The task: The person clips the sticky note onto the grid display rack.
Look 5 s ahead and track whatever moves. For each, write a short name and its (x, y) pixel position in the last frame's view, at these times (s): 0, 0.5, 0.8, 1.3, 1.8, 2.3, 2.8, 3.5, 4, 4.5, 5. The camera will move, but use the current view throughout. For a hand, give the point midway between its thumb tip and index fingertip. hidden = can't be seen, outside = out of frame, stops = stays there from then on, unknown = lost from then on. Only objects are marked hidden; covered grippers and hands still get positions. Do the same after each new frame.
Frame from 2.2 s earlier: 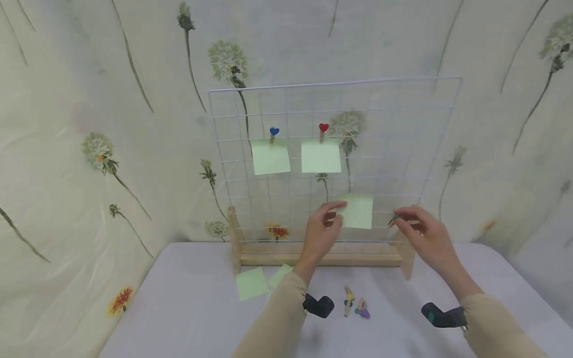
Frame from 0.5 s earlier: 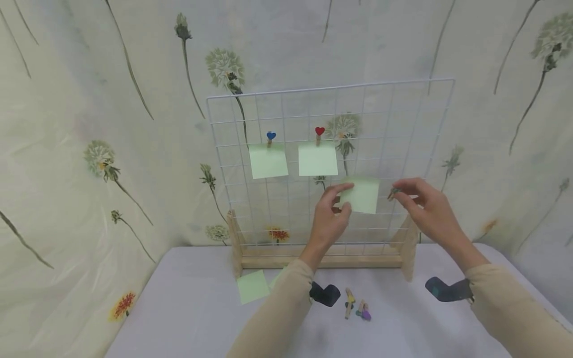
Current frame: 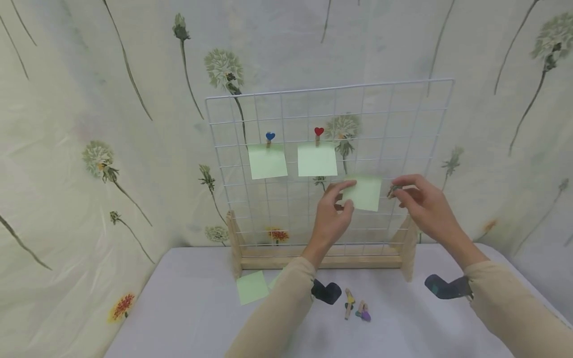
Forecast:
light green sticky note: (364, 193) (362, 185) (363, 178) (364, 170) (364, 166) (365, 163) (365, 161) stops
wooden clip with teal heart: (392, 190) (391, 185) (392, 182) (392, 177) (390, 169) (390, 163) (389, 156) (384, 145) (380, 139) (378, 136) (376, 134)
left hand: (361, 191) (361, 184) (361, 178) (362, 171) (362, 167) (362, 165) stops
right hand: (401, 188) (399, 183) (401, 180) (402, 173) (400, 167) (401, 161) (401, 154) (396, 144) (391, 137) (389, 134) (388, 133)

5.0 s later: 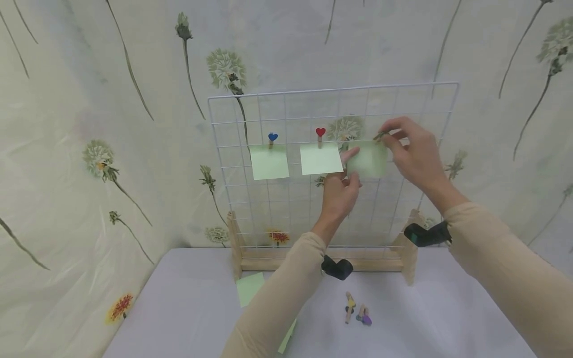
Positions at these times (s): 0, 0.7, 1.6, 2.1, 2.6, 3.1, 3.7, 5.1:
left hand: (365, 162) (366, 162) (365, 162) (366, 162) (367, 165) (368, 167) (364, 168) (357, 179)
right hand: (391, 135) (387, 133) (385, 134) (384, 134) (384, 133) (384, 132) (395, 139) (390, 179)

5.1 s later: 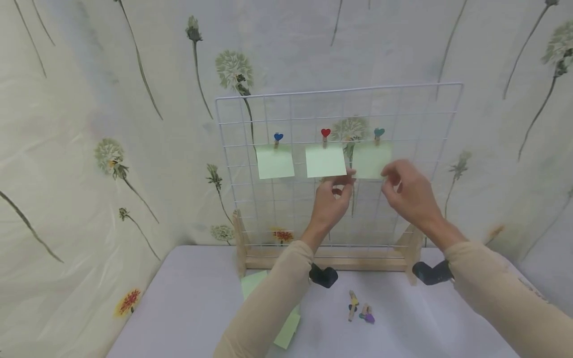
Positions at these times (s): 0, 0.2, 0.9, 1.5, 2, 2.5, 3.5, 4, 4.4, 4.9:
left hand: (361, 179) (359, 180) (350, 190) (333, 205) (322, 218) (316, 228) (301, 244) (286, 253) (278, 259) (271, 265)
right hand: (394, 178) (393, 181) (390, 191) (388, 205) (388, 221) (387, 237) (386, 252) (389, 256) (389, 263) (392, 279)

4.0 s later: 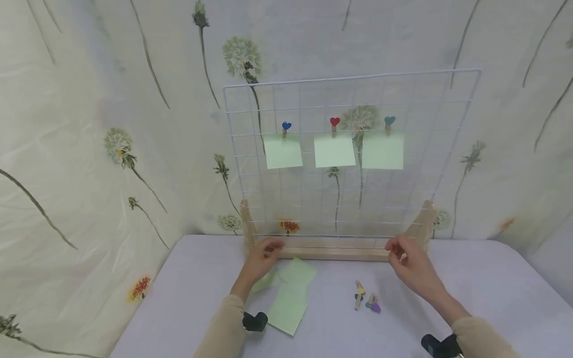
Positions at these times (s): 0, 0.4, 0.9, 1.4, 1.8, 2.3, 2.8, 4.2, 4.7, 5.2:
light green sticky note: (265, 277) (265, 277) (265, 277) (265, 277) (265, 277) (265, 277) (265, 277) (268, 266) stops
left hand: (293, 244) (284, 250) (278, 256) (274, 258) (270, 262) (271, 266) (270, 264) (272, 266) (268, 266) (266, 262)
right hand: (396, 248) (396, 256) (399, 271) (401, 278) (400, 282) (393, 287) (395, 286) (396, 288) (396, 289) (390, 291)

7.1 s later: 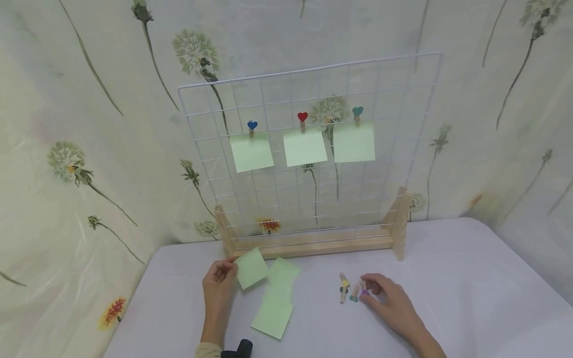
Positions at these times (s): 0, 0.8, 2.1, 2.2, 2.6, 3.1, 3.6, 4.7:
light green sticky note: (251, 268) (256, 266) (260, 245) (261, 243) (263, 238) (264, 235) (263, 230) (261, 220)
wooden clip with purple heart: (364, 289) (364, 283) (372, 274) (373, 275) (371, 276) (370, 280) stops
left hand: (248, 263) (255, 251) (259, 236) (260, 236) (262, 233) (263, 229) (262, 224) (261, 220)
right hand: (369, 282) (372, 279) (379, 273) stops

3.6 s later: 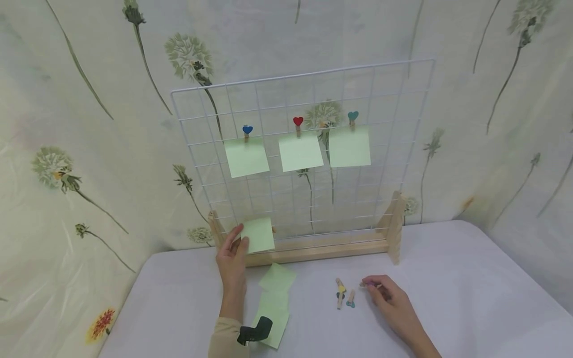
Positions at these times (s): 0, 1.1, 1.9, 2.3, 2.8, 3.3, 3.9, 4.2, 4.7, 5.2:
light green sticky note: (258, 236) (256, 226) (256, 218) (256, 217) (257, 212) (257, 209) (257, 203) (256, 203) (257, 200) (258, 197)
left hand: (257, 230) (256, 226) (259, 221) (259, 219) (260, 217) (261, 213) (260, 210) (258, 210) (260, 206) (260, 205)

